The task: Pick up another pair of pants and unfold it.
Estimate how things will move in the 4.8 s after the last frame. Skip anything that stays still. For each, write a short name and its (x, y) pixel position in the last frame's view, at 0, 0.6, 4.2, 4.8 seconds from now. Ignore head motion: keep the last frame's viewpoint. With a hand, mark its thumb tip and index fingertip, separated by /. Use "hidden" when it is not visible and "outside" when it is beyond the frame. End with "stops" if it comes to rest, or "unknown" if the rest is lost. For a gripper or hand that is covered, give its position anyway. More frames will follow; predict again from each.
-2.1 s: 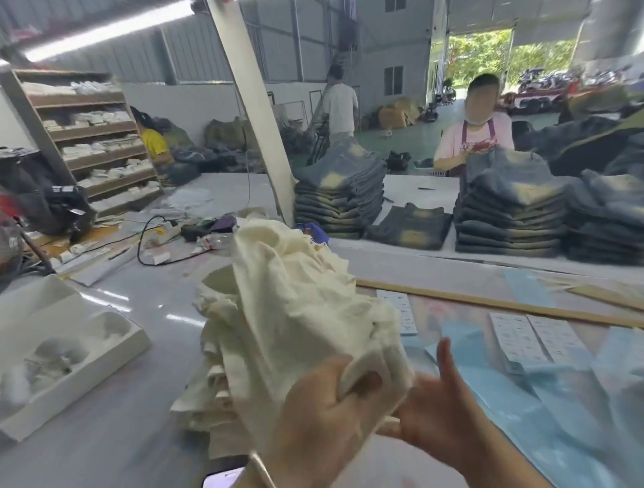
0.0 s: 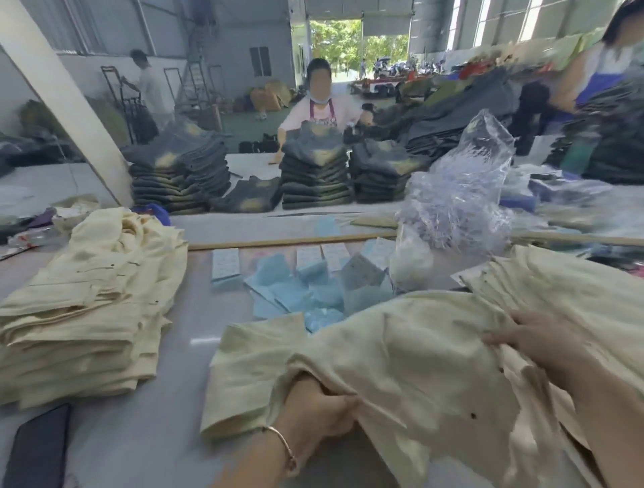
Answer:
cream pants: hidden (391, 398) (310, 423) (316, 422)

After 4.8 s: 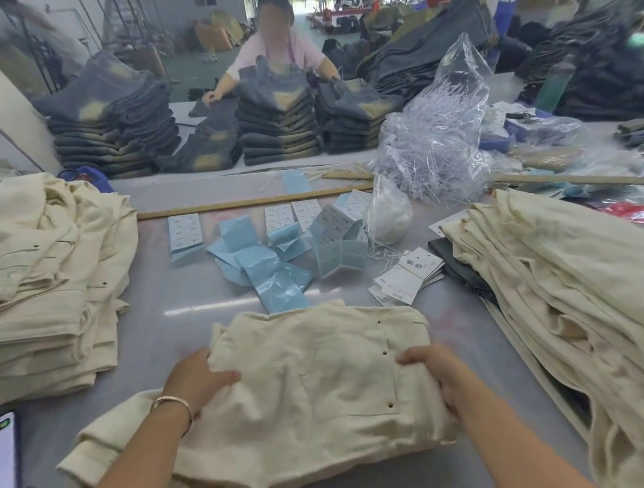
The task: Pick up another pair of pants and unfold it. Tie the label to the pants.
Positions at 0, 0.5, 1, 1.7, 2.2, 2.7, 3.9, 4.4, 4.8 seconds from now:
cream pants: (302, 392) (294, 411) (251, 424) (247, 426) (244, 428) (250, 428) (298, 355) stops
sticker sheet with blue backing: (282, 223) (282, 223) (282, 223) (282, 223) (282, 223) (282, 223) (282, 217) (287, 240) (297, 252)
left hand: (249, 374)/(224, 364) (214, 395)/(184, 378) (375, 389)/(364, 370) (355, 373)/(363, 370) (356, 372)/(377, 365) (379, 372)/(387, 393) (293, 243)/(279, 216) (281, 275)/(292, 261) (291, 297)/(298, 282)
right hand: (398, 367)/(399, 355) (385, 356)/(393, 343) (365, 360)/(350, 367) (389, 394)/(402, 382) (399, 364)/(400, 359) (396, 365)/(394, 369) (383, 317)/(367, 303) (327, 272)/(322, 271) (303, 274)/(302, 270)

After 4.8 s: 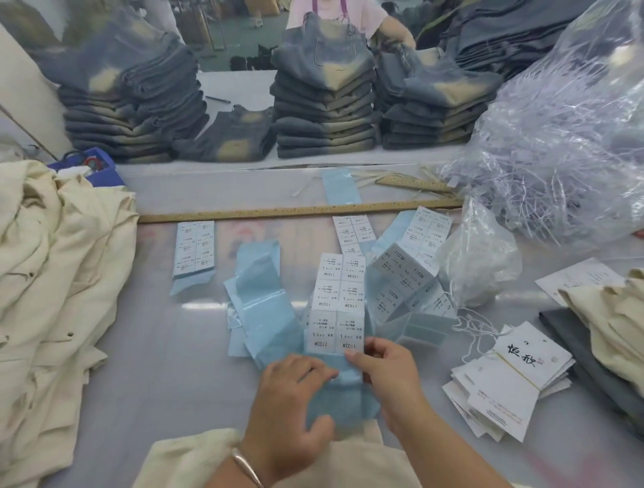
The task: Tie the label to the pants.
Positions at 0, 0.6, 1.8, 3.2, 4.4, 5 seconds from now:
sticker sheet with blue backing: (337, 312) (344, 294) (330, 287) stops
small white size sticker: (322, 332) hidden (342, 319) (462, 480) outside outside
white brand hang tag: hidden hidden hidden (535, 377) outside outside
left hand: (325, 415)/(338, 379) (355, 334)/(353, 327) (338, 317)/(343, 318) outside outside outside
right hand: (345, 355)/(344, 347) (357, 344)/(343, 349) (401, 337)/(395, 360) (513, 443)/(526, 447) outside outside

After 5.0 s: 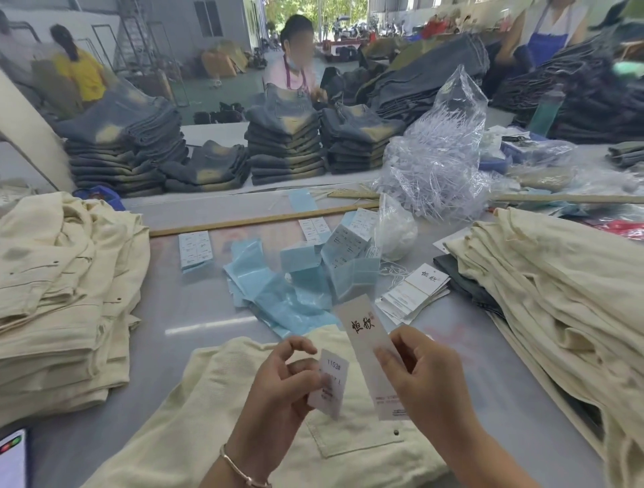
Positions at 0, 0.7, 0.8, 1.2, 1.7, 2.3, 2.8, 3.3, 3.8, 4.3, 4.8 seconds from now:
small white size sticker: (329, 382) (372, 414) (375, 411) (367, 404) (366, 400) (357, 392) (344, 398) (343, 360) (347, 350) (357, 355) (356, 366)
white brand hang tag: (374, 357) (361, 367) (362, 361) (366, 365) (373, 365) (361, 360) (362, 367) (345, 362) (350, 343) (356, 346) (355, 357)
second white brand hang tag: hidden hidden hidden (391, 368) (417, 283) stops
left hand: (332, 393)/(321, 362) (384, 357)/(362, 373) (381, 353)/(362, 372) (367, 352)/(365, 365) (364, 370)/(351, 387) (360, 345)/(361, 362) (346, 381)/(343, 361) (344, 356)/(324, 329) (353, 343)/(335, 329) (366, 331)/(340, 319) (354, 337)/(357, 331)
right hand: (378, 347)/(392, 363) (372, 376)/(357, 350) (370, 369)/(359, 346) (376, 341)/(376, 342) (423, 289)/(425, 293) (357, 365)/(342, 340) (371, 364)/(376, 364) (360, 366)/(343, 346) (364, 355)/(343, 337) (365, 343)/(351, 336) (352, 366)/(342, 372)

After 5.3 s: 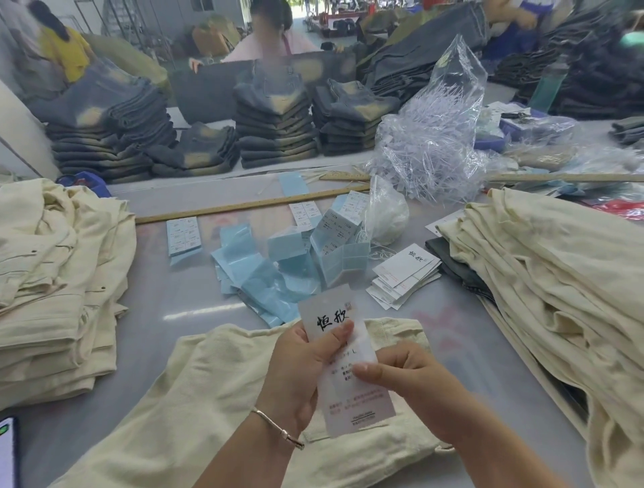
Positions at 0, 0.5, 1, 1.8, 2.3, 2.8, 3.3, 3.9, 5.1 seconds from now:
small white size sticker: (347, 368) (351, 359) (365, 332) (365, 320) (407, 386) (382, 401) (364, 421) (372, 439) hidden
white brand hang tag: (346, 359) (350, 353) (364, 328) (362, 314) (404, 379) (382, 395) (364, 411) (372, 429) (427, 360)
thin white tag string: hidden hidden (366, 236) (388, 231) (404, 304) (396, 319) (386, 336) (374, 361) (420, 340)
left hand: (357, 329)/(353, 327) (353, 312)/(343, 318) (352, 317)/(361, 311) (348, 303)/(354, 295) (388, 354)/(400, 346) (381, 366)/(390, 367) (370, 377)/(366, 373) (370, 356)/(377, 365) (407, 343)/(414, 352)
right hand: (351, 366)/(344, 384) (378, 314)/(384, 328) (360, 229)/(367, 234) (394, 229)/(386, 238) (390, 308)/(391, 323) (390, 369)/(378, 374) (384, 342)/(390, 344) (374, 366)/(382, 370) (426, 351)/(423, 329)

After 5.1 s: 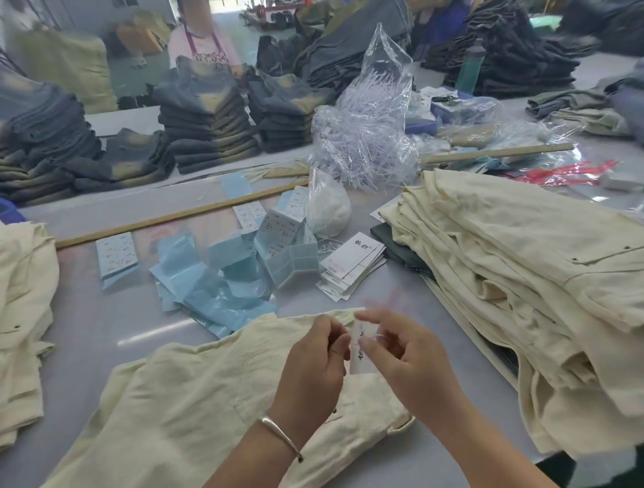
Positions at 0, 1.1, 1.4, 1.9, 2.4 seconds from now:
cream pants: (216, 408) (239, 384) (240, 389) (234, 389) (234, 388)
white brand hang tag: (361, 348) (404, 293) (411, 315) (407, 324) (407, 323)
thin white tag string: (353, 330) (372, 312) (359, 314) (354, 318) (355, 320)
left hand: (343, 334)/(348, 342) (356, 314)/(352, 316) (353, 311)/(350, 313) (348, 319)/(349, 308) (347, 318)/(351, 318)
right hand: (359, 340)/(353, 318) (379, 326)/(384, 324) (361, 313)/(358, 320) (357, 322)/(351, 322) (354, 322)/(349, 322)

